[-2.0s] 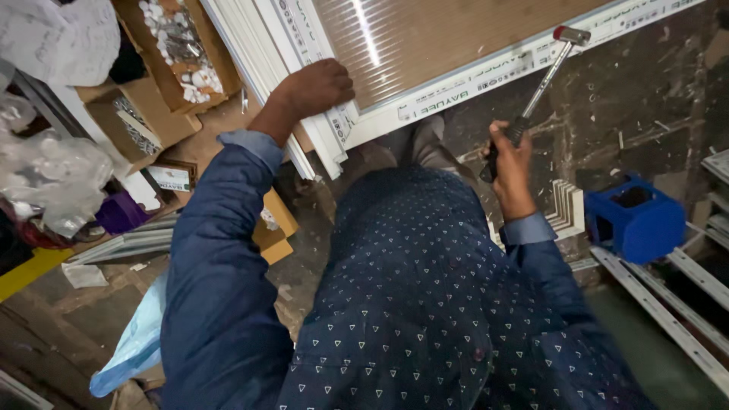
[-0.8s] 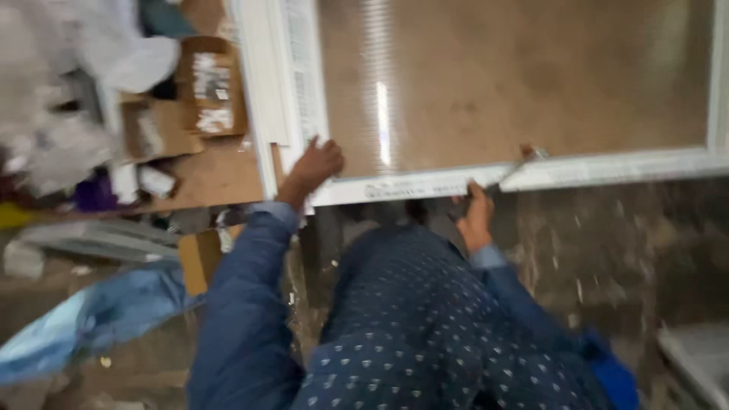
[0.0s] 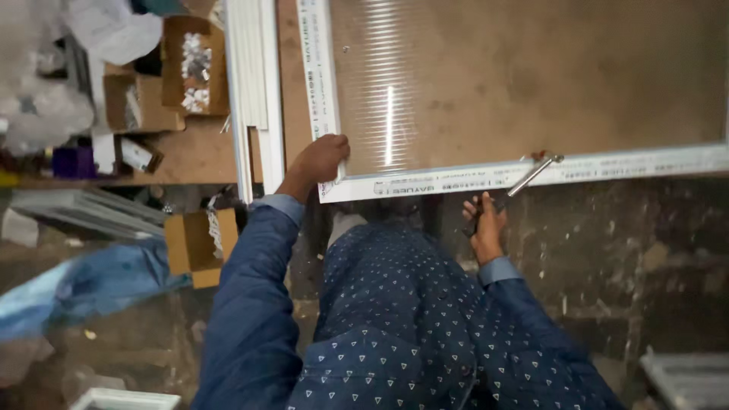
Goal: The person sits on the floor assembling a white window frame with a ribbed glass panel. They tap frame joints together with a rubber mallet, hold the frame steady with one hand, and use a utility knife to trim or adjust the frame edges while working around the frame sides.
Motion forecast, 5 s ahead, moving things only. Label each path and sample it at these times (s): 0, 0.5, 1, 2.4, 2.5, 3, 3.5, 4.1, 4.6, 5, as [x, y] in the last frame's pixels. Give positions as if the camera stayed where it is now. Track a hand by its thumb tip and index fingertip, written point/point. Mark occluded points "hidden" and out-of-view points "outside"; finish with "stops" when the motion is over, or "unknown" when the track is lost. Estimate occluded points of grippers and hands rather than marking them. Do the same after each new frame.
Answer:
red-tipped mallet with black grip: [513, 191] [485, 259] [383, 241] [373, 244] [381, 242] [394, 250] [385, 245] [380, 247] [409, 245] [380, 246]
white window frame with ribbed panel: [530, 68] [474, 114] [370, 154] [350, 148] stops
left hand: [338, 163]/[347, 157] [324, 177]/[358, 156] [337, 175]/[354, 164] [339, 209]/[365, 181] [339, 207]/[365, 182] [342, 207]/[359, 182] [349, 208]/[364, 184] [344, 209]/[364, 185] [342, 205]/[360, 183] [345, 204]/[366, 187]
right hand: [486, 190]/[487, 192] [454, 257]/[459, 264] [378, 267]/[383, 264] [371, 266]/[370, 266] [375, 264]/[374, 268] [386, 267]/[395, 266] [381, 269]/[383, 274] [377, 270]/[379, 272] [391, 263]/[394, 269] [376, 269]/[375, 276]

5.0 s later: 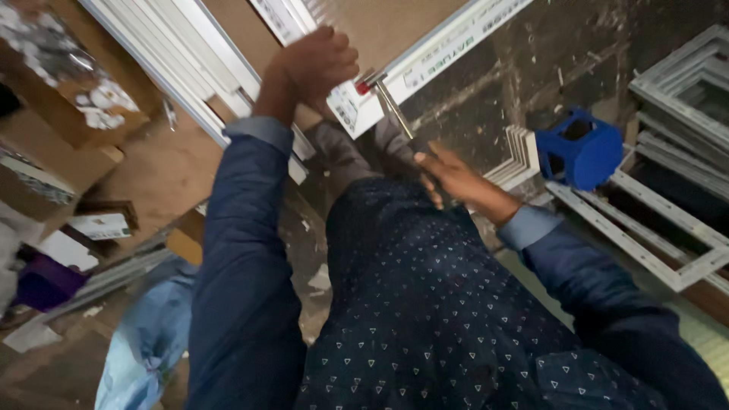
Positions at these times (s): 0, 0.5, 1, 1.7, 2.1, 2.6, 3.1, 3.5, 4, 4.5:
red-tipped mallet with black grip: [404, 131] [430, 61] [422, 8] outside outside [400, 24] [391, 44] [394, 53] [399, 94] [375, 100]
white window frame with ribbed panel: [387, 28] [387, 28] [387, 28] outside outside outside outside outside [409, 22] [409, 22]
left hand: [333, 108]/[346, 76] [325, 91]/[339, 56] [292, 80]/[300, 33] [288, 79]/[266, 53] [292, 74]/[258, 62] [271, 86]/[256, 67] [271, 90]/[265, 69] [291, 87]/[290, 74] [260, 58]/[290, 9] [295, 43]/[307, 36]
right hand: [417, 156]/[415, 162] [429, 93]/[432, 89] [431, 37]/[427, 31] [392, 6]/[390, 5] [390, 22]/[388, 21] [412, 45]/[404, 44] [403, 69]/[403, 73] [405, 79]/[401, 86] [411, 126]/[410, 125] [387, 132]/[381, 119]

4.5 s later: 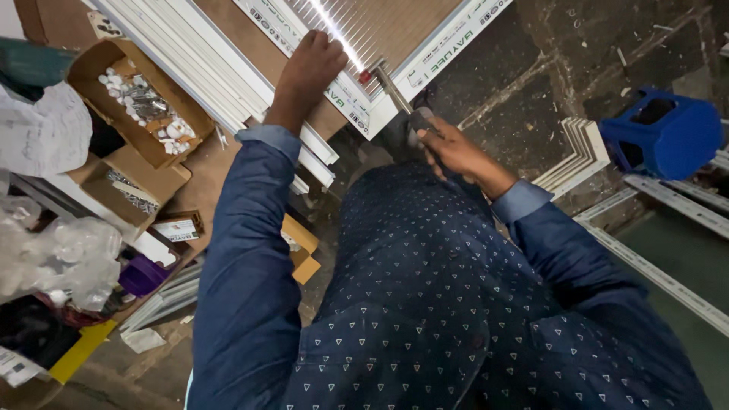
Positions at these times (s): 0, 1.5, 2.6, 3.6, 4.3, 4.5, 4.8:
red-tipped mallet with black grip: [406, 108] [405, 114] [423, 92] [437, 70] [434, 59] [410, 88] [403, 81]
left hand: [330, 69]/[340, 61] [337, 73]/[346, 67] [342, 74]/[351, 65] [333, 79]/[314, 32] [384, 85]/[320, 73] stops
right hand: [418, 136]/[413, 125] [419, 131]/[420, 137] [432, 122]/[430, 126] [444, 97]/[442, 104] [435, 91]/[435, 96] [417, 109]/[418, 115] [413, 106]/[413, 104]

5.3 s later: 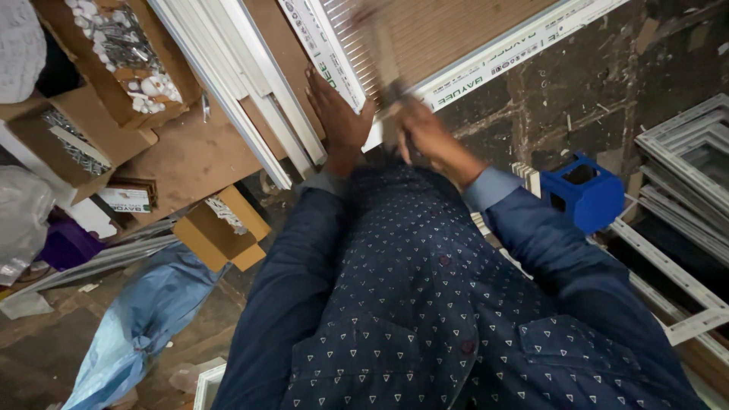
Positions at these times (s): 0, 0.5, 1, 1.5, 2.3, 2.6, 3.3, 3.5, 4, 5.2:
red-tipped mallet with black grip: [391, 80] [392, 60] [359, 74] [373, 51] [346, 51] [349, 63] [337, 64] [361, 38] [335, 41] [326, 25]
left hand: [370, 98]/[313, 68] [361, 89]/[302, 62] [331, 55]/[267, 32] [327, 60]/[267, 38] [332, 67]/[270, 45] [328, 67]/[268, 45] [327, 67]/[266, 45] [328, 69]/[265, 47] [330, 69]/[268, 49] [334, 69]/[272, 52]
right hand: [397, 105]/[396, 105] [393, 84]/[391, 87] [368, 88]/[369, 88] [375, 76]/[374, 79] [344, 82]/[344, 78] [355, 90]/[354, 81] [347, 84]/[342, 74] [350, 66]/[347, 64] [339, 67]/[337, 74] [330, 51]/[328, 55]

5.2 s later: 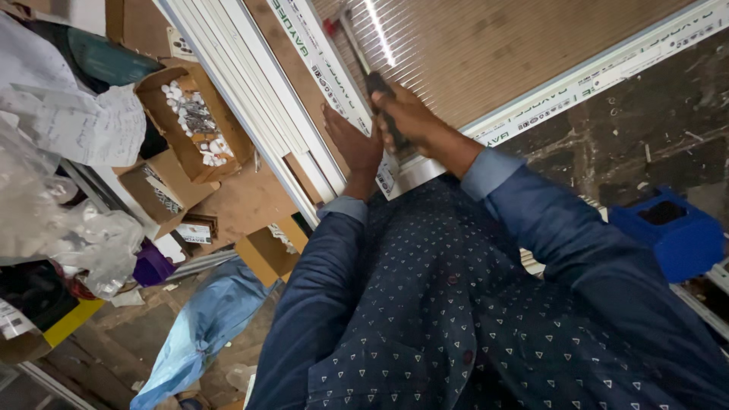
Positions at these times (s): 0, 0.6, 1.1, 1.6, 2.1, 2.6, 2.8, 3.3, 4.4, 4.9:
red-tipped mallet with black grip: [370, 75] [369, 60] [359, 61] [369, 34] [356, 35] [348, 36] [351, 11] [447, 60] [538, 30] [532, 119]
white glazing bead strip: hidden hidden hidden hidden hidden hidden hidden hidden [231, 46] outside
left hand: [378, 110]/[324, 99] [378, 117]/[327, 98] [378, 115]/[326, 100] [378, 116]/[329, 98] [383, 113]/[329, 99] [380, 115]/[327, 98] [381, 115]/[327, 101] [376, 107]/[327, 93] [284, 82]/[269, 80] [363, 77]/[371, 76]
right hand: [373, 98]/[372, 101] [368, 81]/[371, 86] [363, 78]/[367, 83] [361, 62]/[362, 67] [356, 58]/[359, 66] [348, 56]/[351, 63] [342, 38]/[347, 45] [440, 109]/[447, 89] [515, 69]/[524, 61] [523, 135]/[530, 127]

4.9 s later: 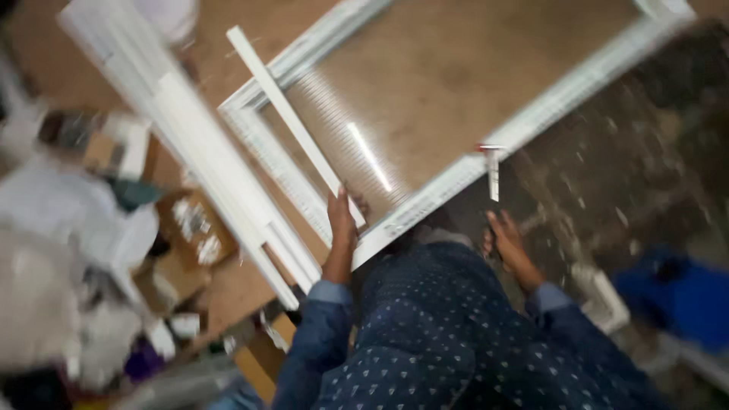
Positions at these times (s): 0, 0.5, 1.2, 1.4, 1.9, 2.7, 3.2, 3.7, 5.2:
red-tipped mallet with black grip: [496, 202] [524, 222] [609, 222] [618, 205] [679, 169] outside [668, 5] outside [655, 88]
white glazing bead strip: [298, 128] [424, 113] [503, 20] [508, 14] [515, 35] [532, 40] [540, 26] [542, 34] [534, 36]
left hand: [339, 188]/[347, 186] [412, 165]/[420, 174] [525, 53]/[509, 40] [534, 48]/[507, 30] [552, 69]/[520, 57] [536, 50]/[526, 35] [571, 33]/[529, 34] [563, 30]/[530, 38] [586, 59]/[585, 47]
right hand: [490, 215]/[499, 209] [516, 228]/[512, 229] [601, 223]/[588, 237] [605, 209]/[598, 224] [666, 182]/[662, 195] [703, 18]/[698, 18] [712, 14]/outside outside outside/[661, 90]

